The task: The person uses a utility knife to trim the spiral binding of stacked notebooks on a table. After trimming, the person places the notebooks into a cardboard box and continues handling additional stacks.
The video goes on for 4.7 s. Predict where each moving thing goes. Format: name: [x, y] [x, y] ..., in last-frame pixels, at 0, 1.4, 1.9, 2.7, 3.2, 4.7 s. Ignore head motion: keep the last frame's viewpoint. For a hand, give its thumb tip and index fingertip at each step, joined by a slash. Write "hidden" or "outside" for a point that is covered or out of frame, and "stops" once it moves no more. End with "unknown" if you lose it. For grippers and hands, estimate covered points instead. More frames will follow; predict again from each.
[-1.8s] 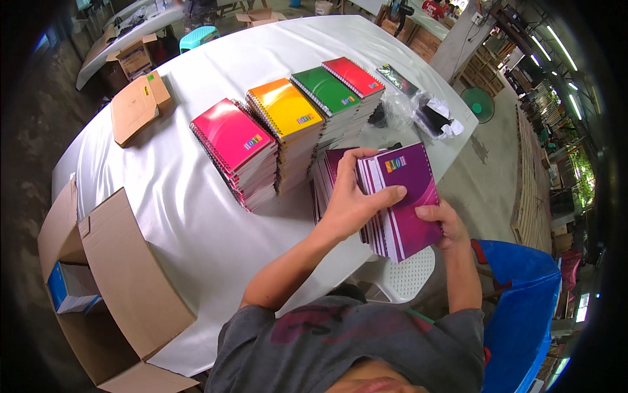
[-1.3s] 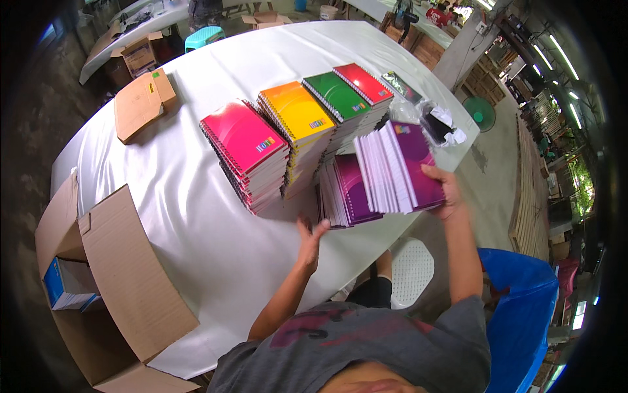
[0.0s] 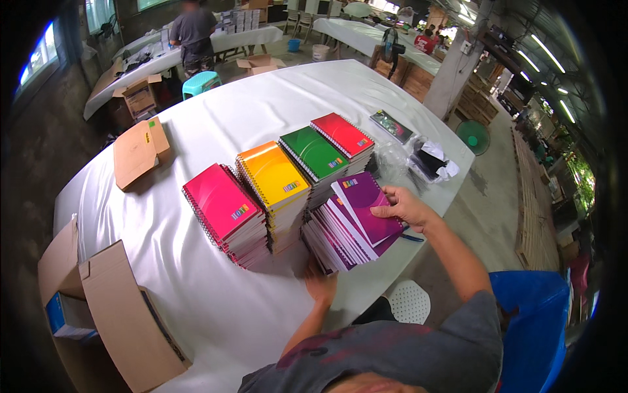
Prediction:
bunch of unbound purple notebooks: [357, 218] [359, 238] stops
purple notebook: [370, 207] [373, 266] [375, 263] [374, 264] [373, 265] [380, 270]
black spiral coil: hidden hidden [400, 163] [400, 244] [396, 247] [408, 257]
flat black rubber pad: [391, 206] [391, 206] [391, 206] [391, 206] [391, 206] [398, 251]
left hand: [338, 269]/[312, 254] [385, 260]/[371, 253] [389, 250]/[379, 256] [389, 253]/[378, 258] [389, 254]/[378, 256] [391, 264]/[379, 267]
right hand: [373, 212]/[369, 196] [400, 236]/[385, 219] [408, 167]/[404, 160] [397, 246]/[392, 244] stops

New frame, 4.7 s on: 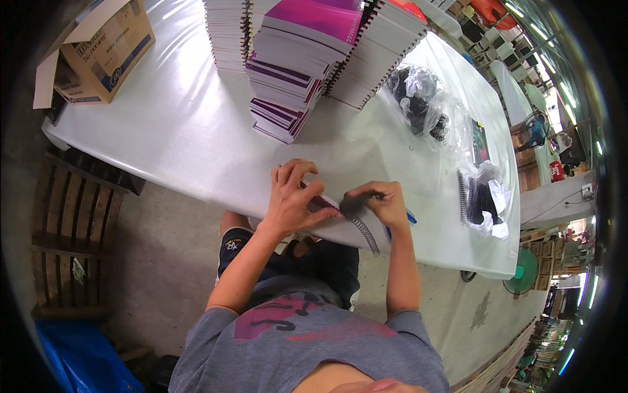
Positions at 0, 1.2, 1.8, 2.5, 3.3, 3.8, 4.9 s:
purple notebook: [316, 199] [329, 192] [328, 193] [324, 195] [310, 181] [264, 168] [183, 142]
purple notebook: [316, 17] [316, 17] [316, 17] [316, 17] [316, 17] [316, 17] [327, 7]
black spiral coil: [361, 229] [350, 202] [336, 194] [330, 187] [322, 178] [257, 153] [168, 136]
flat black rubber pad: [357, 202] [373, 176] [332, 163] [383, 159] stops
blue-handled cutting pliers: [407, 218] [407, 218] [407, 218] [386, 212] [325, 231] [317, 227] [380, 200]
left hand: [334, 212]/[318, 192] [338, 206]/[319, 176] [336, 205]/[302, 157] [308, 186]/[283, 154] [302, 195]/[253, 159] [235, 181]/[198, 171] [281, 82]/[241, 35]
right hand: [369, 205]/[358, 195] [358, 181]/[350, 174] [338, 174]/[329, 165] [385, 221]/[401, 199] [321, 234]/[324, 205] [315, 235]/[320, 200] [343, 14]/[355, 15]

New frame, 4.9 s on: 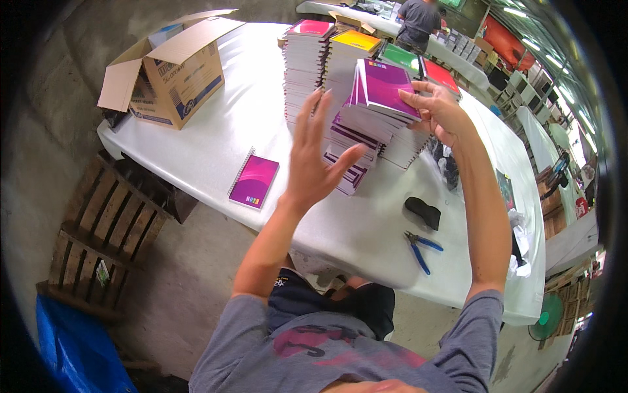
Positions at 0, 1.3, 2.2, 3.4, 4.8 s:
purple notebook: [390, 86] [364, 238] [362, 235] [367, 240] [373, 239]
black spiral coil: hidden [487, 230] [403, 245] [406, 259] [389, 247]
flat black rubber pad: [423, 212] [423, 212] [423, 212] [434, 212] [385, 225]
left hand: [356, 143]/[330, 102] [389, 250]/[376, 236] [388, 249]/[375, 235] [381, 253]/[369, 235] [379, 246]/[356, 212]
right hand: [398, 91]/[404, 89] [487, 233]/[494, 227] [402, 246]/[399, 238] [421, 230]/[418, 218] [391, 230]/[384, 222]

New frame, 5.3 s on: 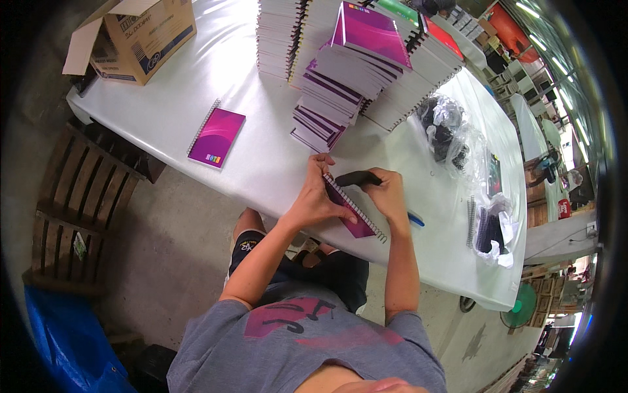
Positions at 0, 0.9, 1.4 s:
purple notebook: [348, 207] [342, 190] [345, 180]
black spiral coil: [357, 209] [354, 185] [356, 181]
flat black rubber pad: [358, 179] [409, 178] [409, 178]
blue-handled cutting pliers: [411, 217] [374, 233] [360, 230]
left hand: [355, 219]/[330, 166] [339, 202]/[338, 183] [333, 203]/[339, 184]
right hand: [367, 186]/[362, 175] [369, 240]/[381, 216] [349, 239]/[360, 213]

